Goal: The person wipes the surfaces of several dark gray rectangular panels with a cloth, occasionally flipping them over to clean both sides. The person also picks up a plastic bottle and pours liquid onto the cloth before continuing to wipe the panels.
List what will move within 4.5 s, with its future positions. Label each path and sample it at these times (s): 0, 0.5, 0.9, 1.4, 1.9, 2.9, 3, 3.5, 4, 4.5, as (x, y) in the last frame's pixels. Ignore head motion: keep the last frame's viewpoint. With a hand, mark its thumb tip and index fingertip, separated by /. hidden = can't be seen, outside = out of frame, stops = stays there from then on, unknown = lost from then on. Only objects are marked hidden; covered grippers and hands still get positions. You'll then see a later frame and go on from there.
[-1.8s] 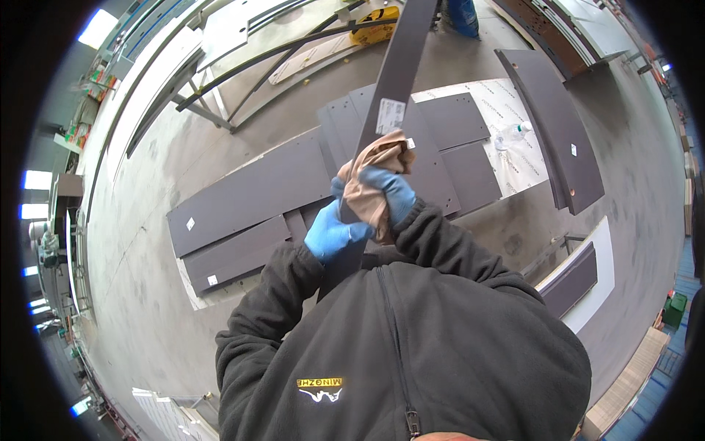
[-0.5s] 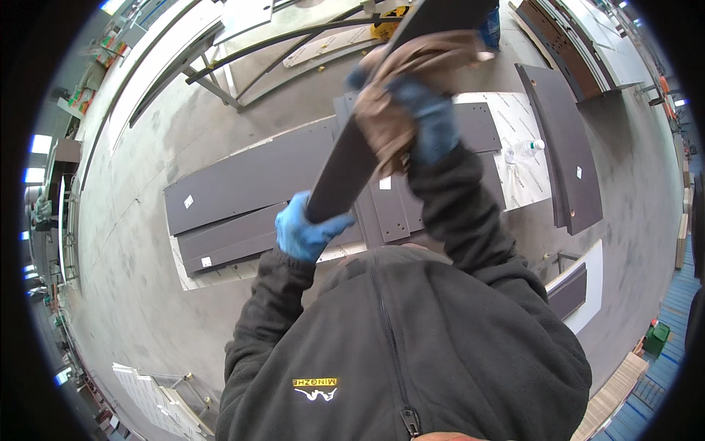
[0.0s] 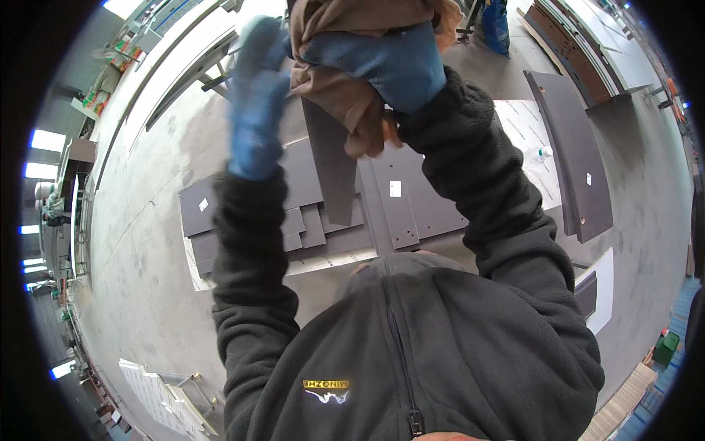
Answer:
long narrow dark gray panel: (328, 135) (149, 106) (211, 211) (261, 216) (280, 204) (343, 178) (346, 174) (359, 170) stops
beige cloth: (352, 72) (239, 102) (357, 217) (508, 226) (546, 195) (456, 136) (456, 141) (472, 167) (412, 179) (413, 185)
right hand: (327, 57)/(325, 12) (233, 138)/(210, 115) (349, 233)/(327, 236) (517, 249)/(504, 233) (546, 190)/(538, 181) (460, 142)/(470, 133) (456, 144)/(469, 138) (475, 160)/(483, 159) (416, 181)/(417, 164) (437, 186)/(433, 176)

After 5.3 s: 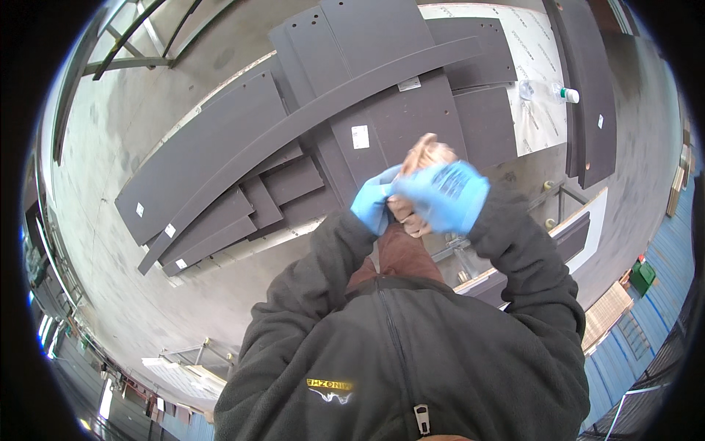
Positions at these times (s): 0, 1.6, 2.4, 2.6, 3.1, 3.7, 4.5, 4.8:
beige cloth: (419, 176) (355, 88) (430, 59) (430, 58) stops
left hand: (399, 179)/(416, 167) (240, 145)/(218, 145) stops
right hand: (418, 199)/(404, 187) (368, 94)/(363, 85) (418, 57)/(434, 48) (407, 71)/(438, 50) (401, 68)/(432, 45) (403, 76)/(432, 48) (401, 71)/(436, 50) (403, 69)/(434, 48)

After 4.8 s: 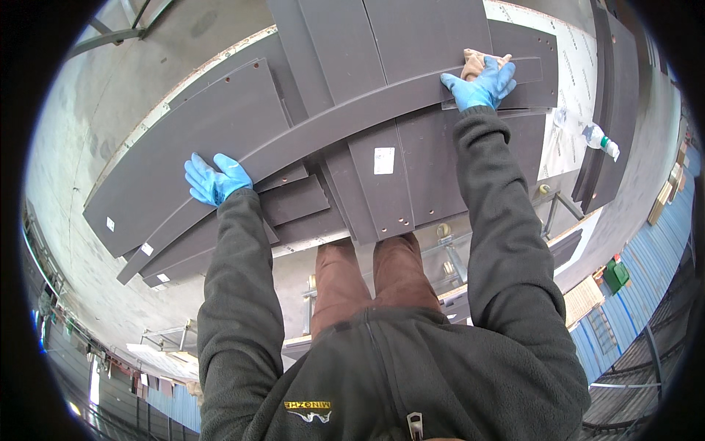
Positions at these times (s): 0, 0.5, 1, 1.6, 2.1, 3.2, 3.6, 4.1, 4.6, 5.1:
beige cloth: (476, 65) (441, 74) (387, 81) (378, 84) (371, 85) (201, 200) (303, 130) (280, 146) (533, 53) (540, 64)
left hand: (219, 157)/(192, 156) (220, 155)/(194, 155) (222, 154)/(194, 154) (223, 152)/(196, 154) (223, 152)/(196, 154) (157, 209)/(150, 212) (157, 210)/(150, 213) (206, 164)/(181, 164) (200, 167)/(179, 163) (198, 169)/(176, 165)
right hand: (445, 76)/(487, 58) (413, 102)/(445, 60) (377, 120)/(385, 70) (372, 116)/(378, 70) (373, 117)/(371, 79) (189, 224)/(172, 218) (305, 131)/(302, 122) (284, 162)/(269, 150) (533, 55)/(539, 48) (540, 67)/(545, 60)

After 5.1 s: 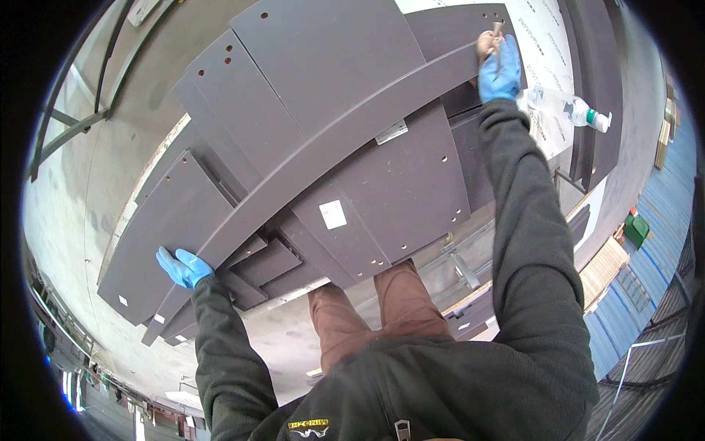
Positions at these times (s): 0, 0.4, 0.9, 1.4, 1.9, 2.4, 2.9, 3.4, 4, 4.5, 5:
long narrow dark gray panel: (260, 206) (260, 206) (260, 206) (260, 216) (195, 157) (265, 191) (279, 203) (269, 201) stops
beige cloth: (490, 45) (313, 163) (339, 260) (349, 229) (298, 133) (450, 228) (438, 161) (328, 170) (407, 126) (503, 92) (505, 89)
left hand: (179, 250)/(160, 249) (179, 248)/(161, 248) (227, 260)/(191, 244) (222, 269)/(207, 242) (156, 251)/(161, 230) (202, 252)/(214, 240) (224, 256)/(218, 233) (213, 214)/(182, 202) (205, 219)/(178, 207) unknown
right hand: (491, 49)/(496, 39) (305, 172)/(294, 160) (354, 265)/(338, 250) (365, 237)/(359, 223) (308, 121)/(307, 110) (469, 227)/(470, 210) (455, 164)/(462, 135) (324, 188)/(320, 180) (398, 139)/(397, 128) (466, 103)/(506, 86) (462, 92)/(513, 83)

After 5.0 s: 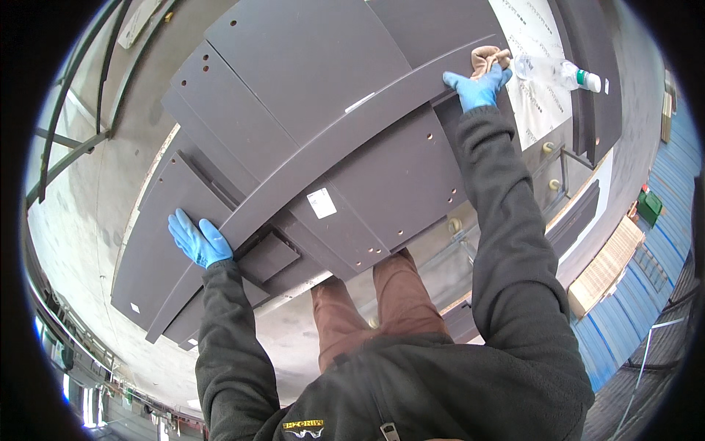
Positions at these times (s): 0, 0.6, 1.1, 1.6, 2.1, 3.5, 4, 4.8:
beige cloth: (488, 61) (436, 78) (471, 64) (423, 101) (437, 64) (312, 155) (182, 291) (214, 236)
right hand: (444, 70)/(496, 54) (439, 93)/(437, 87) (465, 78)/(474, 60) (442, 130)/(459, 90) (458, 55)/(456, 60) (287, 183)/(289, 152) (183, 310)/(167, 306) (211, 259)/(190, 250)

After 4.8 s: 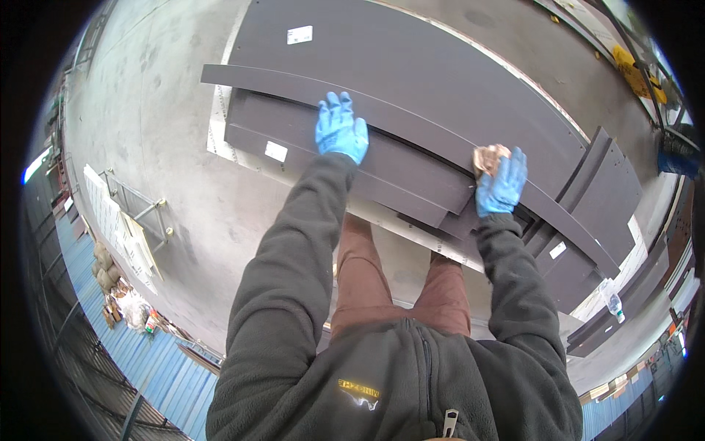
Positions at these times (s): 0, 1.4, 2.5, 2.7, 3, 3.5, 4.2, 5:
long narrow dark gray panel: (527, 191) (527, 191) (464, 171) (459, 178) (465, 185) (497, 297) (355, 417) (370, 354)
beige cloth: (490, 161) (213, 75) (286, 33) (286, 33) (286, 33) (286, 33) hidden hidden
left hand: (360, 120)/(344, 93) (191, 93)/(222, 81) (131, 103)/(148, 97) (113, 111)/(134, 98) (159, 79)/(177, 78) (266, 93)/(265, 100) (363, 355)/(364, 344) outside/(353, 433)
right hand: (488, 172)/(504, 153) (192, 84)/(193, 72) (492, 166)/(490, 209) (479, 200)/(475, 225) (448, 304)/(464, 294) outside outside (330, 412)/(331, 423)

